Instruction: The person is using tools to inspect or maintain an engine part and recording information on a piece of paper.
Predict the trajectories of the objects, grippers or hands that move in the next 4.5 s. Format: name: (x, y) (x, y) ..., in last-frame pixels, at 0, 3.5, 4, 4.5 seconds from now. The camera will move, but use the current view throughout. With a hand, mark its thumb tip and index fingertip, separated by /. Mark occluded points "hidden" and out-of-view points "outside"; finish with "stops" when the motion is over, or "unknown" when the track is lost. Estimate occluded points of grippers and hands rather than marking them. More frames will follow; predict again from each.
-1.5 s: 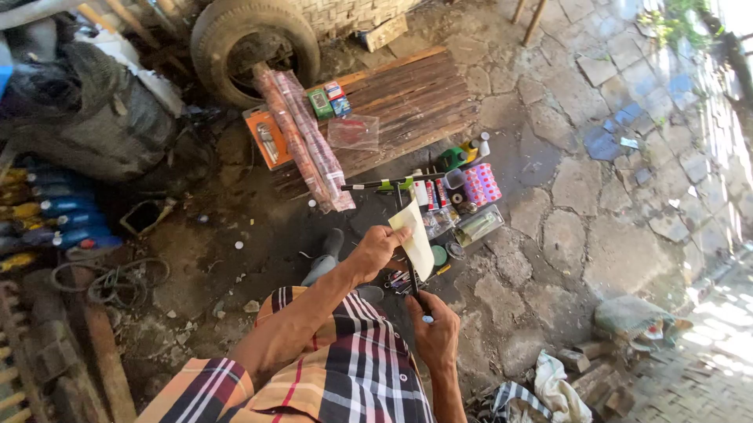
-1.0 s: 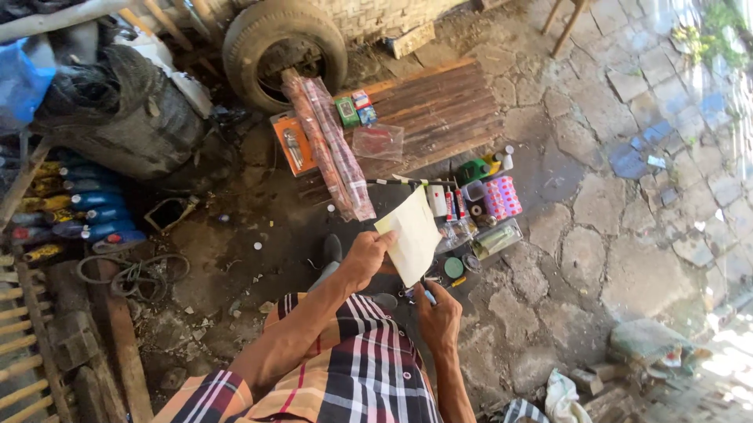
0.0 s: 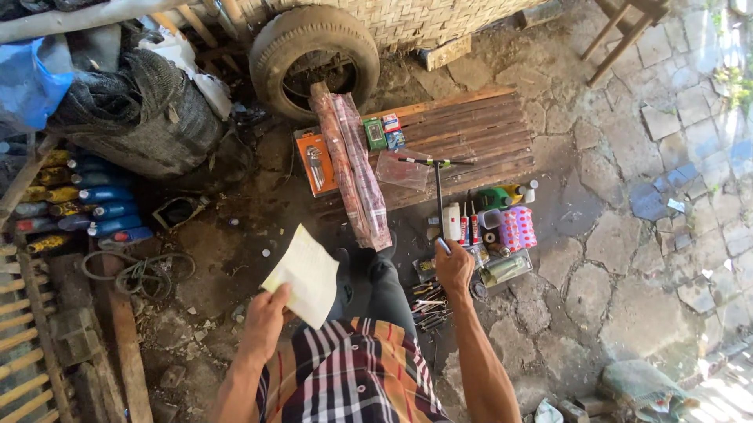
pale yellow label sheet: (304, 276) hidden hidden (302, 235)
blue ballpoint pen: (444, 246) (426, 164) (447, 223) (444, 328)
black T-handle wrench with green tag: (439, 196) (428, 128) (427, 146) (427, 146)
right hand: (438, 241)/(441, 244) (429, 163)/(433, 161) (448, 220)/(449, 223) (438, 322)/(431, 336)

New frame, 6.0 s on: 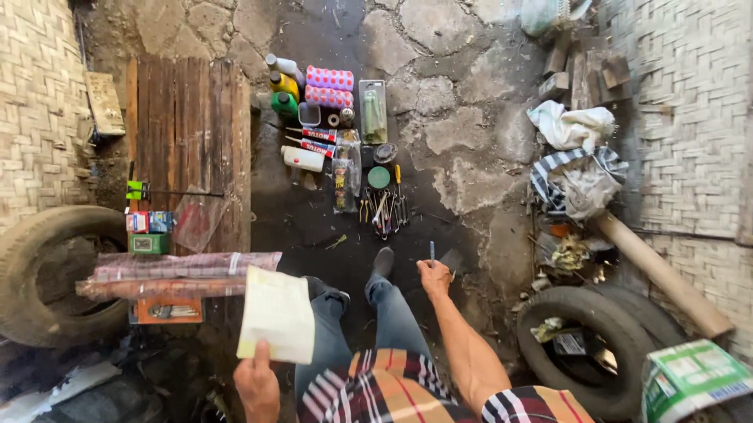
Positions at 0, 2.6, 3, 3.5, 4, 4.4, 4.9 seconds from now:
pale yellow label sheet: (278, 315) (327, 292) (344, 256) (374, 239) (362, 260) (354, 279) (359, 282)
blue ballpoint pen: (432, 253) (404, 216) (443, 225) (434, 275) (387, 317) (380, 314) (383, 327)
silver combination wrench: hidden (397, 212) (425, 210) (397, 253) (352, 285) (347, 283) (349, 290)
left hand: (261, 341)/(270, 350) (322, 309)/(320, 302) (335, 267)/(334, 261) (341, 240)/(357, 234) (327, 259)/(347, 254) (325, 276)/(345, 267) (334, 279)/(349, 276)
right hand: (420, 260)/(422, 264) (393, 222)/(395, 223) (419, 227)/(421, 224) (395, 277)/(398, 267) (365, 318)/(370, 302) (369, 318)/(373, 296) (370, 313)/(372, 297)

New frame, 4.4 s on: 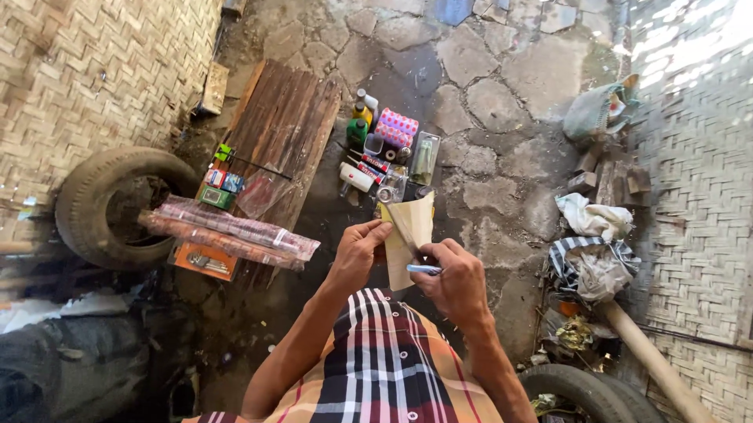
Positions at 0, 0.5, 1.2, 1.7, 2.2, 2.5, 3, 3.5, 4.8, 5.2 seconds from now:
pale yellow label sheet: (407, 236) (409, 242) (397, 239) (400, 232) (405, 233) (404, 234) (401, 234) (399, 233) (393, 232) (392, 231)
blue ballpoint pen: (425, 269) (428, 277) (474, 295) (446, 287) (442, 289) (439, 287) (441, 286) (442, 284) (408, 295) (408, 290)
silver combination wrench: (404, 233) (402, 242) (393, 240) (395, 245) (396, 246) (396, 245) (395, 246) (394, 246) stops
left hand: (385, 223)/(401, 225) (389, 231)/(399, 237) (376, 234)/(387, 243) (383, 239)/(395, 250) stops
right hand: (413, 269)/(423, 251) (419, 262)/(425, 247) (488, 283)/(426, 275) (404, 264)/(402, 257) (402, 266)/(399, 259) (399, 264)/(398, 258) (400, 266)/(400, 260) (400, 263)/(399, 258) (392, 266)/(398, 249) (389, 263)/(396, 246)

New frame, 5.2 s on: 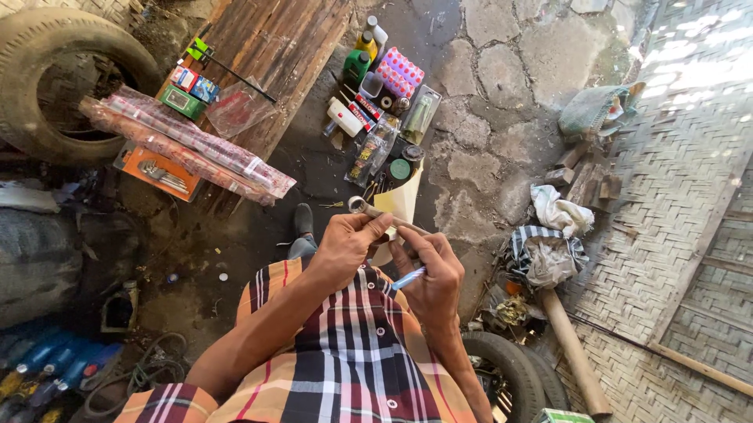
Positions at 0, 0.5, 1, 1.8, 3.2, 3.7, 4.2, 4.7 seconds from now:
pale yellow label sheet: (399, 206) (400, 214) (400, 216) (400, 222) (388, 217) (387, 216) (384, 208) (385, 207)
blue ballpoint pen: (408, 278) (419, 271) (431, 269) (439, 225) (426, 211) (419, 209) (420, 194) (402, 240)
silver combination wrench: (395, 221) (391, 225) (392, 225) (390, 225) (382, 222) (380, 220) (378, 212) (379, 211)
left hand: (386, 216)/(396, 226) (389, 223)/(399, 232) (388, 222)/(398, 232) (383, 218)/(398, 224) (377, 217)/(389, 224) (370, 208)/(387, 215) (366, 203)/(385, 211) (366, 200)/(381, 207)
right hand: (393, 245)/(404, 227) (395, 246)/(403, 233) (402, 249)/(408, 243) (399, 235)/(397, 228) (393, 230)/(396, 225) (387, 228)/(392, 224) (381, 215)/(389, 215) (388, 225)/(390, 210)

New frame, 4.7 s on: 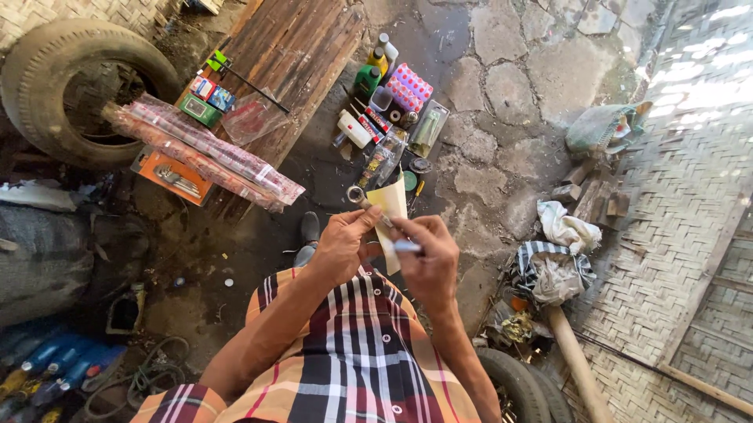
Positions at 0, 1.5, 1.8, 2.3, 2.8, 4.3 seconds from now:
pale yellow label sheet: (391, 215) (385, 207) (380, 207) (379, 211) (362, 202) (252, 258)
blue ballpoint pen: (407, 247) (362, 274) (384, 267) (404, 247) (442, 222) (380, 115)
silver combination wrench: (385, 219) (376, 218) (374, 217) (370, 214) (365, 208) (334, 96)
left hand: (372, 208)/(386, 215) (364, 206)/(380, 213) (361, 204)/(378, 208) (352, 200)/(371, 202) (345, 201)/(356, 194) (244, 281)/(238, 270)
right hand: (393, 232)/(396, 218) (372, 240)/(382, 218) (383, 237)/(389, 218) (397, 231)/(408, 209) (408, 227)/(402, 230) (369, 109)/(368, 113)

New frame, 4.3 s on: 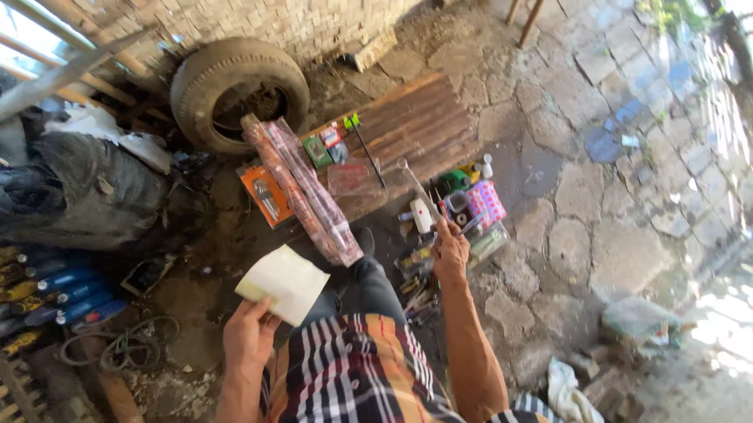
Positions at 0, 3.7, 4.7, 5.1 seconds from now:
pale yellow label sheet: (284, 284) hidden (290, 241) (307, 236)
blue ballpoint pen: (451, 230) (433, 229) (418, 370) (397, 392)
silver combination wrench: (424, 196) (359, 135) stops
right hand: (444, 221)/(441, 222) (423, 234)/(421, 242) (405, 367)/(398, 374) (380, 386)/(372, 390)

